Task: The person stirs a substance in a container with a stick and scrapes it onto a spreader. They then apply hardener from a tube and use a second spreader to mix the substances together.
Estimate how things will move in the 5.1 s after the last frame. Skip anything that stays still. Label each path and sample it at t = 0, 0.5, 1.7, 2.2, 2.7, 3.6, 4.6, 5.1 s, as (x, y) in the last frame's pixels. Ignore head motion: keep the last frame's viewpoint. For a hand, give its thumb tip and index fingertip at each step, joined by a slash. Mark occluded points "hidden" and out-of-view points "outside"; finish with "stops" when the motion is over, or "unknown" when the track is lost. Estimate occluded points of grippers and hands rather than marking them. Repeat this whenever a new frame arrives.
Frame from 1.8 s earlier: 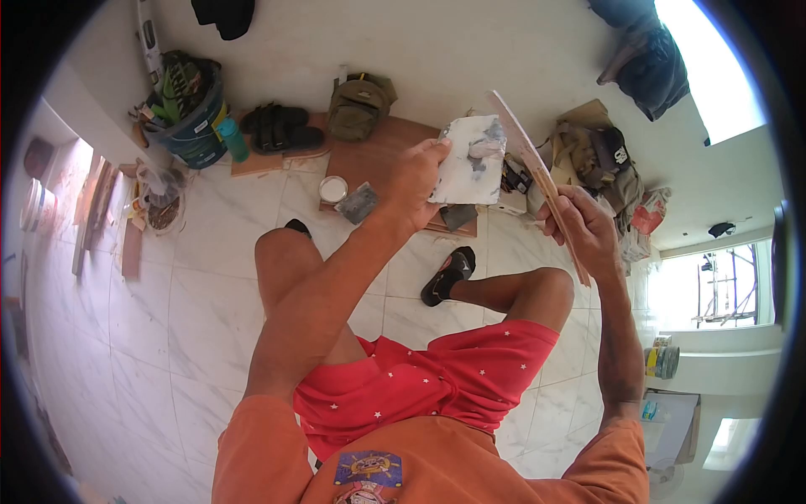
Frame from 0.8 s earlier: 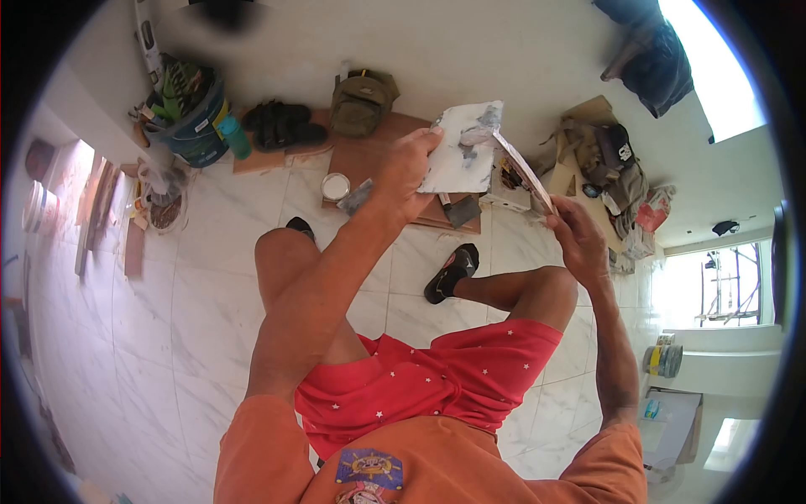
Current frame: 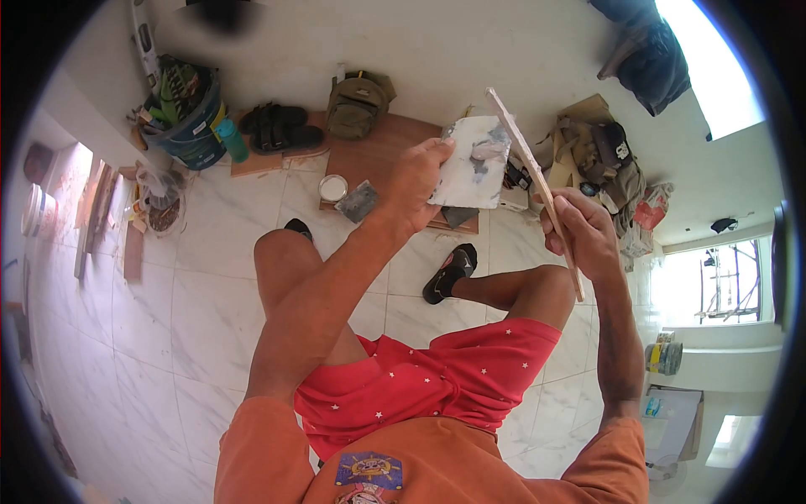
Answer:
putty-stained metal spreader: (472, 163) (472, 162) (465, 157) stops
wooden stirring stick: (544, 189) (544, 190) (541, 214) (550, 197) (541, 182) (537, 182) (549, 200) (558, 204)
left hand: (449, 141)/(464, 145) (449, 141)/(464, 145) (439, 136)/(453, 139) (435, 133)/(450, 135) (436, 133)/(453, 136) (440, 137)/(455, 141) (432, 132)/(448, 135) (435, 133)/(451, 135)
right hand: (562, 198)/(539, 200) (561, 188)/(530, 199) (549, 229)/(539, 225) (558, 224)/(556, 215) (551, 208)/(556, 196) (547, 209)/(552, 196) (560, 225)/(563, 213) (565, 222)/(555, 222)

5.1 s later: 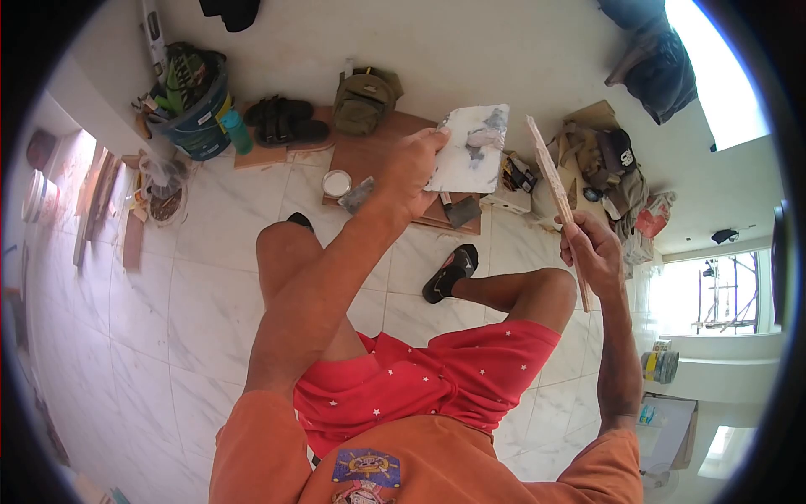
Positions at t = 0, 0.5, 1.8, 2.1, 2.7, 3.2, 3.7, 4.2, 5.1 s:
putty-stained metal spreader: (470, 150) (471, 153) (470, 148) (470, 147) (423, 112) (335, 82) (354, 79) (352, 75) (378, 81)
wooden stirring stick: (563, 207) (549, 211) (581, 210) (579, 209) (538, 215) (378, 164) hidden hidden (350, 126)
left hand: (444, 130)/(459, 134) (448, 133)/(463, 138) (444, 123)/(456, 128) (447, 121)/(456, 128) (394, 92)/(407, 93) (310, 69)/(314, 69) (323, 61)/(333, 63) (326, 55)/(333, 56) (349, 59)/(355, 61)
right hand: (570, 225)/(559, 224) (565, 223)/(545, 227) (600, 230)/(602, 214) (597, 227)/(600, 213) (558, 239)/(560, 222) (393, 191)/(392, 184) (347, 156)/(347, 151) (346, 182)/(353, 166) (339, 189)/(350, 160)

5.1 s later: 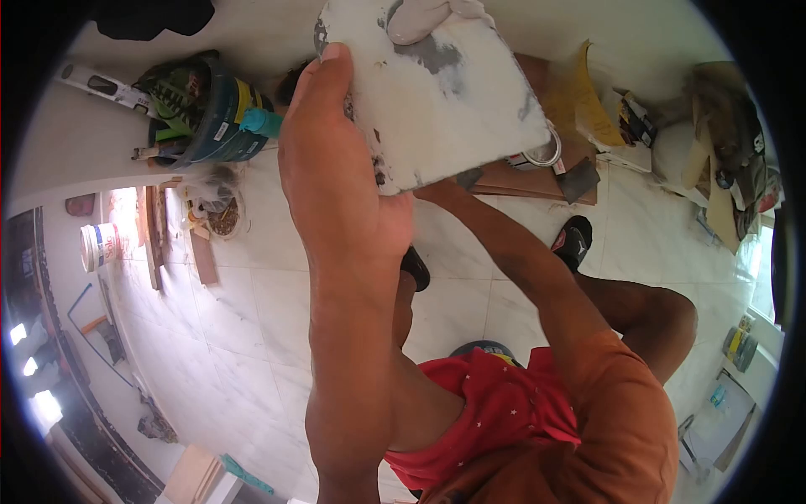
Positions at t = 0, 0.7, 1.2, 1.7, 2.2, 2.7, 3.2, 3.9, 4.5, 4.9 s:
putty-stained metal spreader: (435, 83) (577, 84) (545, 67) (518, 68) (516, 88) (498, 60) (504, 50) (509, 90) (541, 54) (533, 55)
white hardener tube: (558, 166) (558, 166) (558, 166) (558, 166) (558, 166) (558, 166) (590, 162) (670, 195) (588, 183) (571, 187)
black tube cap: hidden hidden hidden hidden hidden hidden (599, 176) (688, 214) (642, 217) (636, 247)
left hand: (337, 54)/(359, 43) (480, 29)/(515, 26) (422, 9)/(469, 13) (386, 29)/(429, 13) (385, 39)/(432, 22) (420, 34)/(444, 31) (469, 31)/(496, 36) (495, 86)/(519, 101) (476, 74)/(493, 59) (472, 76)/(486, 67)
right hand: (416, 178)/(422, 138) (558, 155)/(541, 119) (531, 151)/(523, 121) (536, 150)/(525, 131) (552, 144)/(555, 127) (555, 177)/(566, 177) (597, 175)/(602, 176) (696, 232)/(682, 208) (664, 227)/(640, 228) (617, 278)/(647, 238)

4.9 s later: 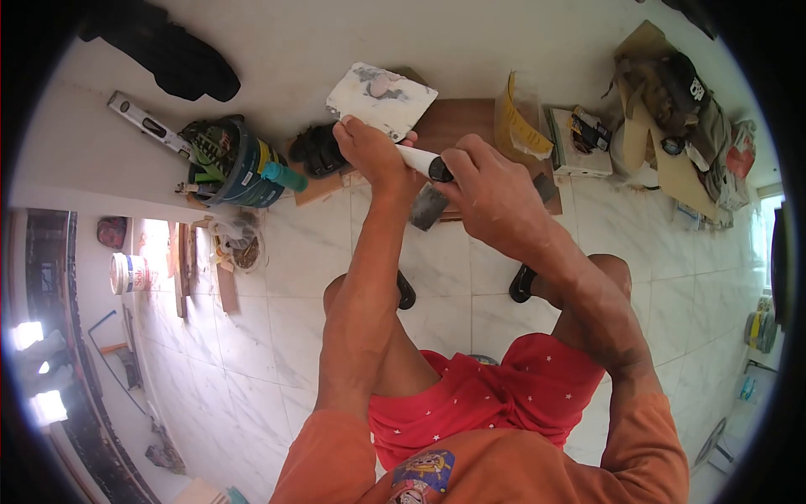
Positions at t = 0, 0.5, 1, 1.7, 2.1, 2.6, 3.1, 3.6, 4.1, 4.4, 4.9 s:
putty-stained metal spreader: (382, 100) (382, 95) (399, 97) (396, 96) (395, 95) (380, 97) (377, 95) (373, 95) (359, 97) stops
white hardener tube: (414, 159) (418, 150) (423, 143) (419, 143) (430, 134) (421, 138) (421, 139) (423, 138) (411, 139) (405, 143) (400, 145)
black tube cap: (441, 169) (446, 157) (451, 148) (449, 148) (442, 152) (433, 155) (438, 157) (442, 154) (492, 145) (486, 163) (485, 171)
left hand: (347, 120)/(363, 113) (351, 114)/(362, 104) (344, 106)/(359, 98) (339, 107)/(356, 101) (344, 109)/(360, 101) (335, 111)/(349, 104) (332, 111)/(351, 105) (329, 111)/(348, 102) (321, 118)/(338, 106) stops
right hand: (432, 189)/(454, 163) (441, 177)/(450, 150) (440, 174)/(436, 137) (443, 172)/(429, 147) (436, 183)/(417, 151) (422, 182)/(410, 148) (431, 178)/(414, 151) (440, 177)/(418, 154) (487, 153)/(489, 139) (481, 168)/(488, 160) (479, 174)/(485, 167)

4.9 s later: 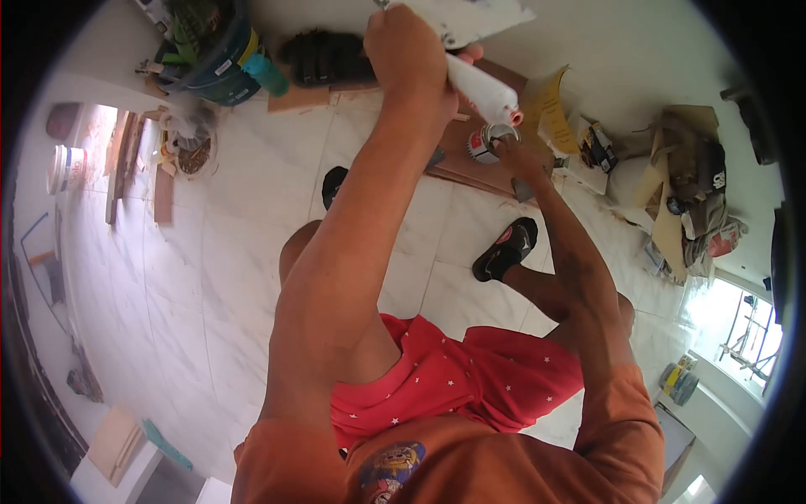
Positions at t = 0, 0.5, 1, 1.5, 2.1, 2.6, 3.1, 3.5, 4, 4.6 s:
putty-stained metal spreader: (470, 15) (457, 17) (464, 14) (431, 8) (507, 60) (546, 92) (591, 272) (598, 304) (601, 312) (603, 316)
white hardener tube: (481, 89) (470, 93) (484, 94) (454, 85) (516, 154) (603, 275) (686, 346) (673, 351) (678, 337) (669, 338)
left hand: (410, 15)/(419, 11) (381, 15)/(413, 8) (387, 13)/(425, 10) (383, 21)/(402, 17) (461, 58)/(482, 66) (494, 67)/(515, 81) (574, 239)/(581, 235) (581, 270)/(583, 272) (588, 278)/(572, 288) (591, 281)/(584, 284)
right hand: (493, 144)/(500, 140) (521, 108)/(511, 112) (505, 104)/(508, 104) (501, 134)/(507, 119) (504, 179)/(533, 135) (603, 276)/(610, 245) (670, 367)/(692, 335) (664, 372)/(686, 337) (666, 364)/(686, 340) (669, 361)/(678, 343)

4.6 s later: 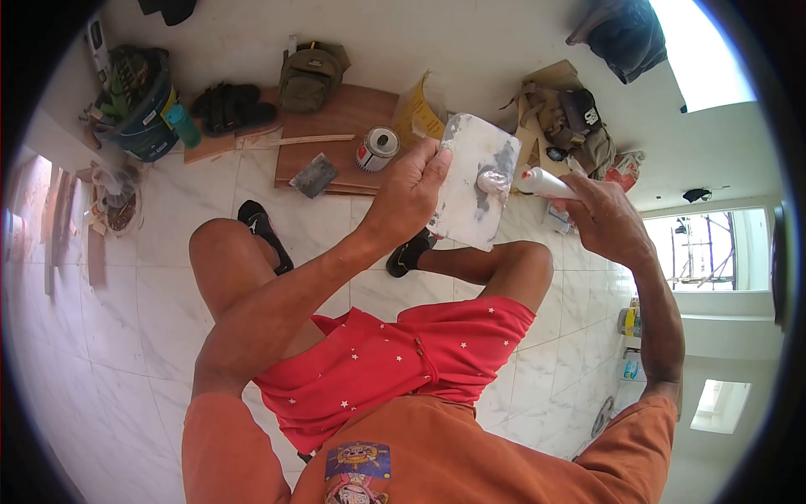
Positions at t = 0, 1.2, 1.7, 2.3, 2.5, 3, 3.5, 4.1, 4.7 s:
putty-stained metal spreader: (475, 181) (475, 185) (426, 135) (446, 159) (450, 165) (450, 165) (421, 133) (396, 107) (398, 110)
white hardener tube: (552, 186) (550, 176) (518, 161) (521, 140) (521, 140) (520, 145) (520, 137) stops
left hand: (447, 154)/(449, 167) (448, 156)/(444, 175) (405, 110)/(401, 121) (425, 131)/(420, 150) (429, 138)/(424, 156) (430, 137)/(422, 155) (399, 105)/(397, 117) (365, 85)/(367, 98) (369, 88)/(372, 102)
right hand: (565, 204)/(562, 186) (555, 192)/(557, 174) (534, 175)/(528, 153) (536, 152)/(531, 133) (536, 152)/(529, 134) (533, 157)/(528, 137) (535, 150)/(524, 129) (535, 148)/(521, 125) (537, 144)/(523, 122)

